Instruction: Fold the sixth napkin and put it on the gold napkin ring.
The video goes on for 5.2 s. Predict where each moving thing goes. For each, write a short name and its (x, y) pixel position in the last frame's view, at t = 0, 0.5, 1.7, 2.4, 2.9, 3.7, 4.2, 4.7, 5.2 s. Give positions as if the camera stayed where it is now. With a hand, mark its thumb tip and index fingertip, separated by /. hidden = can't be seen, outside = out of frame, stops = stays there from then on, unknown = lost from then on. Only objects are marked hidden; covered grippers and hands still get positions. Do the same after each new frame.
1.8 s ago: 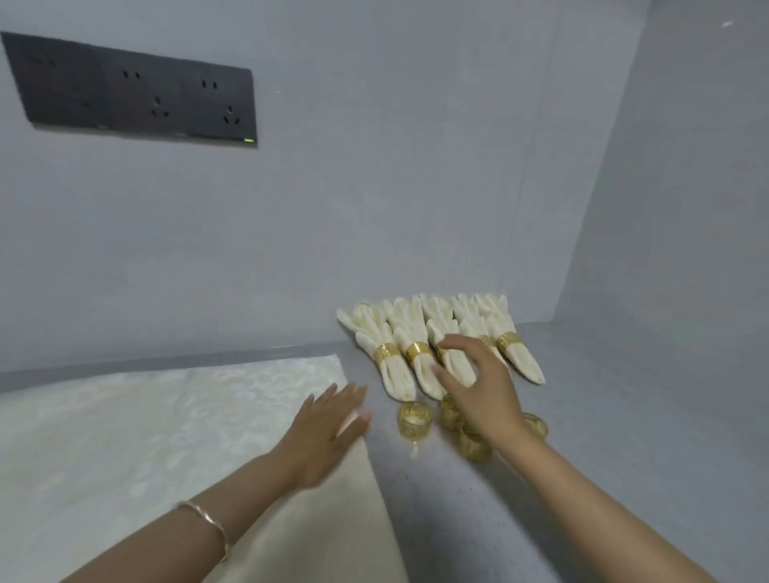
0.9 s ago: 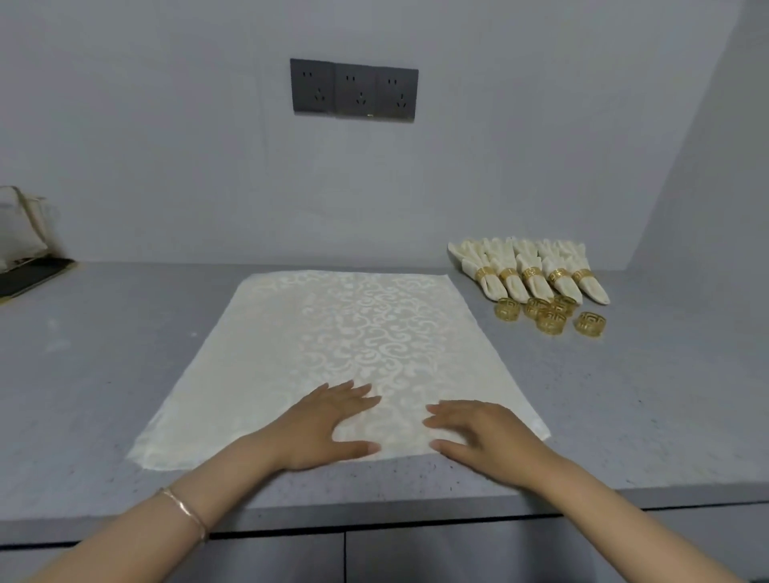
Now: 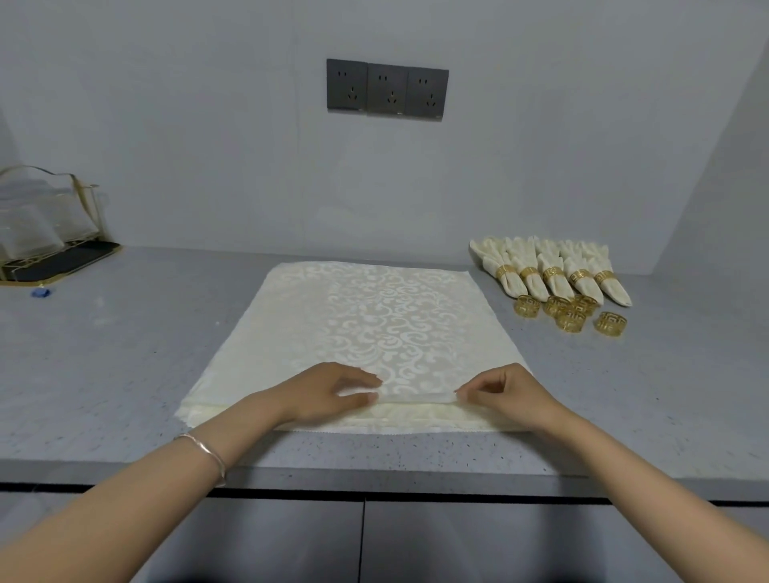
cream patterned cloth napkin: (367, 331) (377, 335) (385, 363) (381, 355) (379, 356) (381, 343) (397, 350) (394, 366) (387, 374)
left hand: (378, 398)/(386, 383) (316, 357)/(309, 371) (312, 285)/(309, 288) (365, 314)/(363, 300) (338, 329)/(329, 308) (351, 358)/(347, 323) (352, 360)/(372, 336) (321, 325)/(305, 313) (317, 326)/(281, 308)
right hand: (458, 394)/(455, 394) (473, 374)/(508, 391) (446, 302)/(450, 300) (386, 314)/(384, 302) (408, 332)/(410, 314) (441, 357)/(442, 329) (484, 362)/(468, 335) (404, 319)/(404, 304) (330, 304)/(350, 292)

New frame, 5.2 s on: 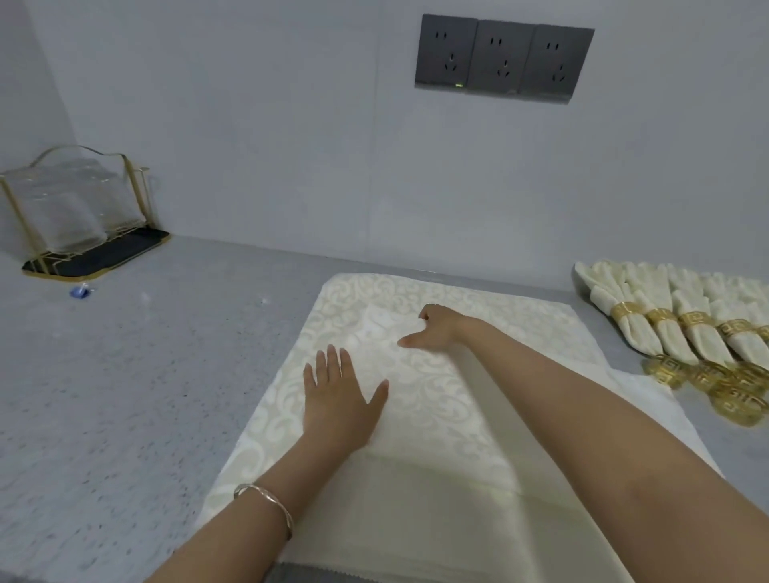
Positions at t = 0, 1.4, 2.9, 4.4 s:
cream patterned cloth napkin: (445, 403) (502, 418) (494, 425) (519, 423)
left hand: (382, 376)/(337, 343) (380, 431)/(376, 387) (427, 396)/(419, 359) (490, 416)/(486, 378)
right hand: (397, 340)/(420, 320) (476, 466)/(459, 445) (483, 361)/(484, 337) (654, 408)/(669, 385)

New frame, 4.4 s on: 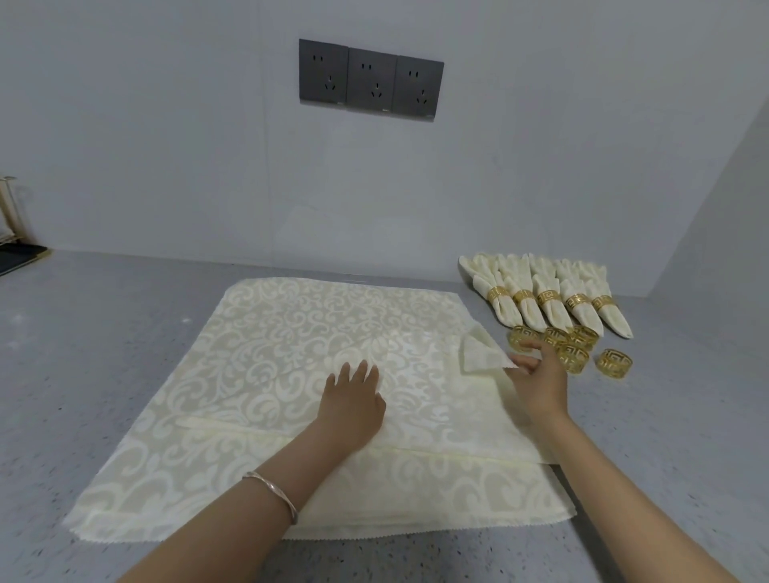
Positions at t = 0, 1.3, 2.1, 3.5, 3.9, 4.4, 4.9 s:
cream patterned cloth napkin: (402, 394) (396, 396) (398, 396) (400, 401) (400, 395) (397, 395) (380, 383)
left hand: (375, 390)/(374, 359) (383, 384)/(391, 366) (387, 390)/(394, 368) (392, 397)/(391, 366) (401, 411)/(388, 373) (408, 436)/(402, 428) (410, 420)/(396, 428)
right hand: (504, 367)/(513, 347) (413, 428)/(403, 415) (411, 445)/(405, 424) (501, 435)/(506, 399) (479, 455)/(471, 408) (496, 453)/(462, 425) (443, 320)/(446, 312)

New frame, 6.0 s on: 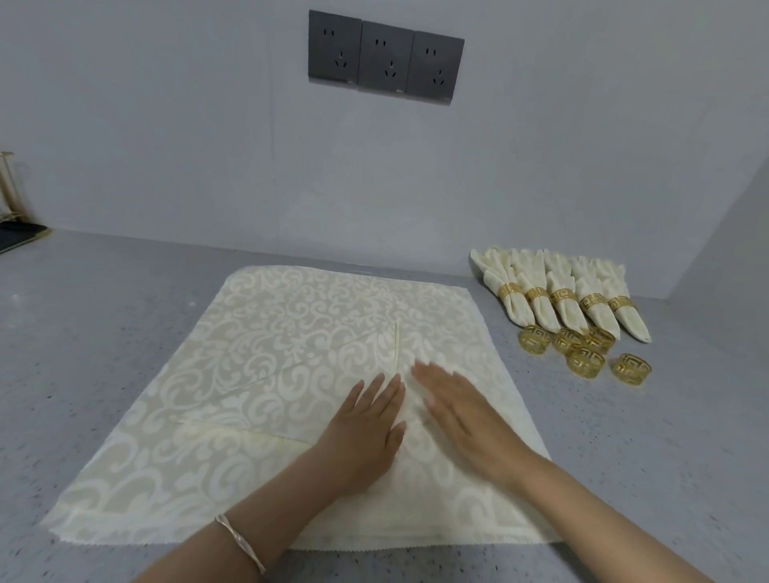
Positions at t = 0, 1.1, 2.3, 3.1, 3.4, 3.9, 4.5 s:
cream patterned cloth napkin: (384, 379) (378, 385) (398, 383) (404, 371) (407, 377) (407, 399) (411, 401)
left hand: (406, 413)/(403, 374) (384, 362)/(401, 369) (342, 366)/(350, 377) (363, 356)/(343, 366) (361, 363)/(350, 357) (364, 342)/(355, 351) (411, 402)/(385, 354)
right hand: (425, 398)/(410, 365) (370, 461)/(362, 455) (436, 417)/(451, 426) (415, 368)/(421, 375) (439, 340)/(445, 330) (440, 365)/(449, 358) (446, 375)/(451, 360)

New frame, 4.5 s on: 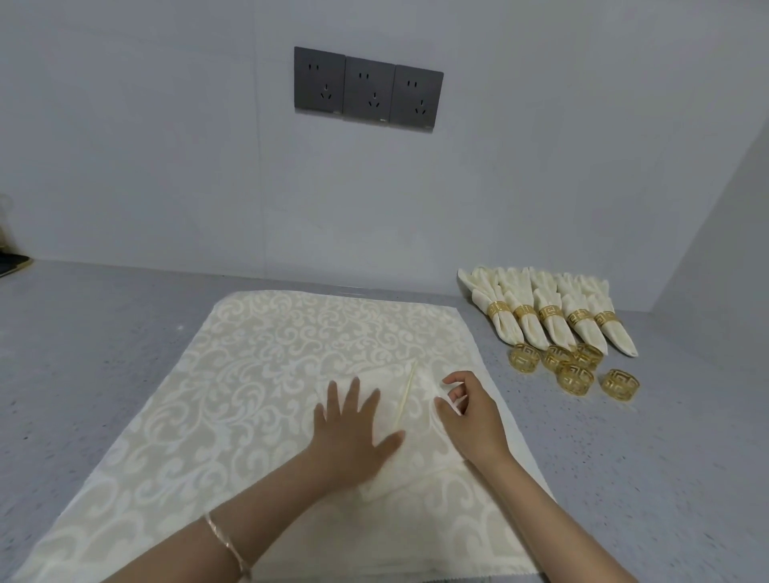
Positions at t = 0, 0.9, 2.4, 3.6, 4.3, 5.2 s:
cream patterned cloth napkin: (402, 427) (395, 413) (387, 402) (431, 439) (431, 443) (424, 428)
left hand: (402, 428)/(375, 379) (374, 435)/(362, 378) (375, 421)/(389, 401) (421, 411)/(428, 380) (410, 418)/(421, 383) (400, 425)/(383, 428)
right hand: (437, 397)/(442, 383) (407, 393)/(402, 366) (423, 402)/(434, 405) (431, 391)/(445, 379) (486, 480)/(464, 451) (459, 458)/(480, 472)

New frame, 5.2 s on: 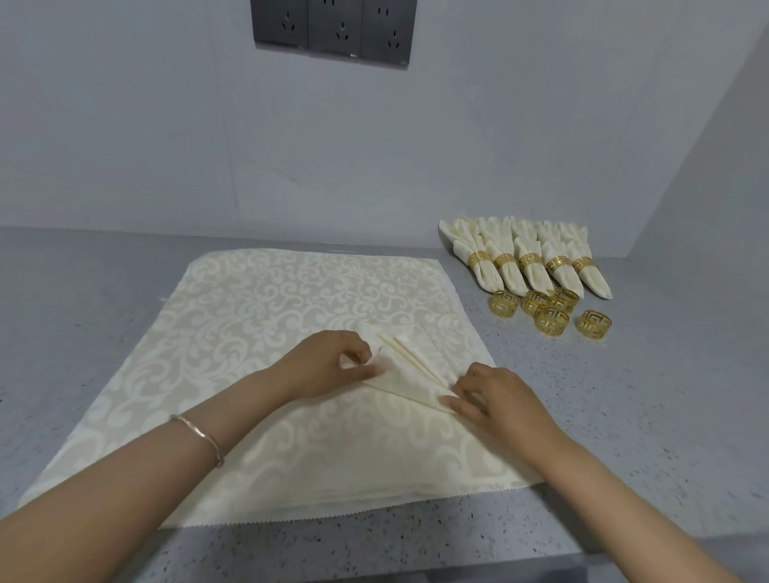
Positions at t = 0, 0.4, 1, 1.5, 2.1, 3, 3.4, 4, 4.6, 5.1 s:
cream patterned cloth napkin: (406, 370) (412, 362) (403, 367) (403, 345) (418, 383) (410, 362) (411, 359) (430, 379) (473, 333) (470, 321)
left hand: (382, 369)/(366, 372) (389, 355)/(407, 321) (389, 360)/(410, 345) (392, 334)/(408, 307) (412, 421)/(419, 355) (396, 370)/(385, 372) (408, 347)/(387, 339) (433, 394)/(441, 348) (461, 329)/(444, 326) (463, 319)/(455, 310)
right hand: (439, 395)/(460, 407) (436, 389)/(424, 359) (422, 405)/(415, 369) (435, 364)/(413, 353) (408, 377)/(419, 387) (440, 388)/(439, 395) (440, 377)/(447, 374) (438, 366)/(459, 366) (539, 322)/(555, 306) (538, 306)/(558, 300)

